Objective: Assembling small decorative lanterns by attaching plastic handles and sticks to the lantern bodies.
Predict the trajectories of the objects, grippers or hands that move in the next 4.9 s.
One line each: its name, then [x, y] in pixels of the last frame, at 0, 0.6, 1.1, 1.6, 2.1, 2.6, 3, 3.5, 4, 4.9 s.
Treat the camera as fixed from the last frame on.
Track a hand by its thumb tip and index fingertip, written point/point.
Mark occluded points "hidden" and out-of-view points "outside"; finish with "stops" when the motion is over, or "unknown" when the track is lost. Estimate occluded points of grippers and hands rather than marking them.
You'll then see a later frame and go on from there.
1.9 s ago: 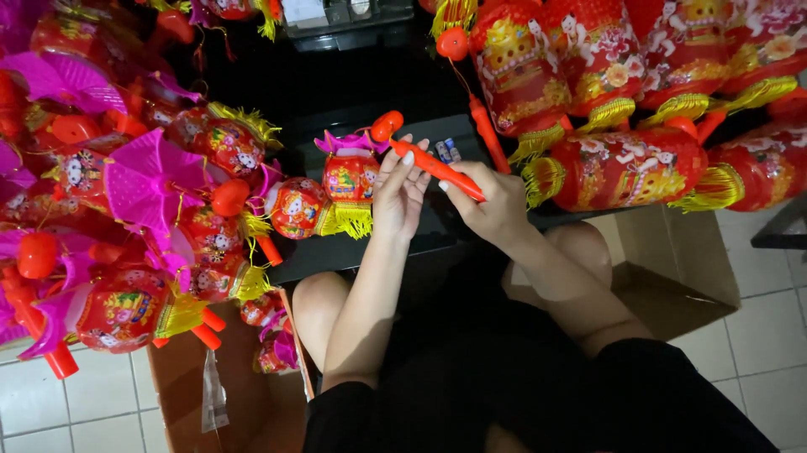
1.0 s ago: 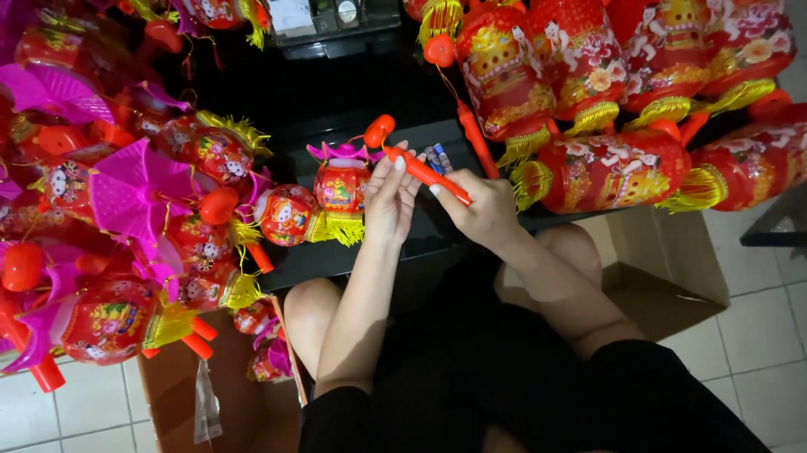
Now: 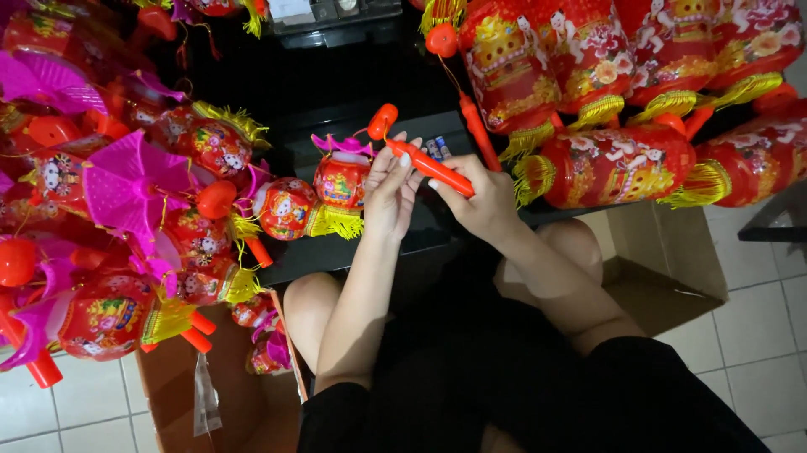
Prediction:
small red lantern with pink roof, yellow tassel and red stick handle: [344, 177] [342, 179] [343, 179] [344, 181] [347, 181] [347, 183] [348, 184] [352, 185] [428, 202] [408, 187]
left hand: [408, 158]/[403, 135] [406, 158]/[399, 136] [410, 159]/[404, 135] [411, 159]/[405, 134] [419, 165]/[409, 138] [420, 165]/[408, 142] [422, 168]/[413, 142] [440, 200]/[424, 141] [406, 214]/[366, 137] [403, 197]/[407, 164]
right hand: [435, 183]/[446, 166] [435, 180]/[440, 168] [432, 178]/[438, 163] [429, 186]/[437, 158] [442, 176]/[436, 174] [437, 178]/[431, 174] [436, 183]/[432, 173] [446, 177]/[443, 173] [513, 198]/[470, 176] [489, 156]/[462, 134]

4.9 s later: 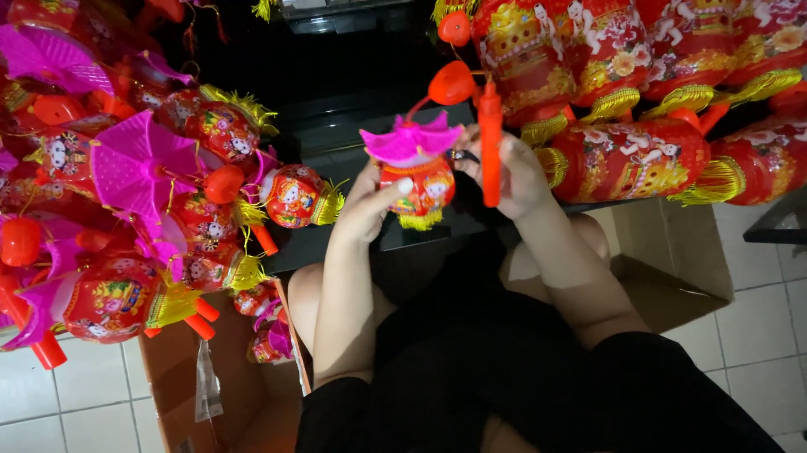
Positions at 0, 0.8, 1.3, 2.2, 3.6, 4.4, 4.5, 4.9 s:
small red lantern with pink roof, yellow tassel and red stick handle: [417, 176] [423, 170] [422, 172] [422, 172] [425, 168] [430, 201] [431, 201] [433, 194]
left hand: [412, 186]/[417, 153] [423, 183]/[417, 149] [419, 181]/[421, 155] [423, 182]/[424, 157] [427, 203]/[408, 183] [415, 194]/[424, 260] [418, 195]/[428, 262] [422, 205]/[413, 206]
right hand: [501, 146]/[473, 123] [483, 145]/[468, 147] [473, 144]/[460, 145] [473, 145]/[459, 143] [484, 204]/[480, 175] [490, 229]/[480, 207] [489, 231]/[480, 203] [491, 229]/[480, 195]

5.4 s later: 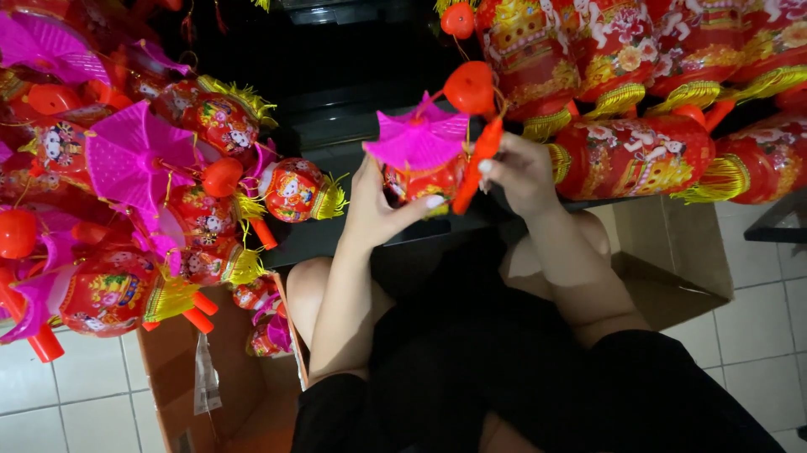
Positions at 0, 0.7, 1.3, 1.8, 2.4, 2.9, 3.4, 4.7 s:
small red lantern with pink roof, yellow tassel and red stick handle: [424, 161] [433, 164] [435, 161] [442, 141] [429, 160] [441, 160] [423, 168] [441, 187]
left hand: [437, 207]/[405, 144] [403, 158]/[430, 159] [399, 168]/[426, 161] [409, 168]/[402, 135] [436, 173]/[414, 146] [416, 168]/[417, 140] [427, 163]/[411, 146] [417, 195]/[426, 161]
right hand: [478, 166]/[485, 164] [483, 136]/[457, 103] [489, 131]/[461, 99] [508, 127]/[482, 138] [488, 142]/[464, 148] [492, 141]/[476, 137] [474, 143]/[459, 135] [504, 153]/[485, 143]

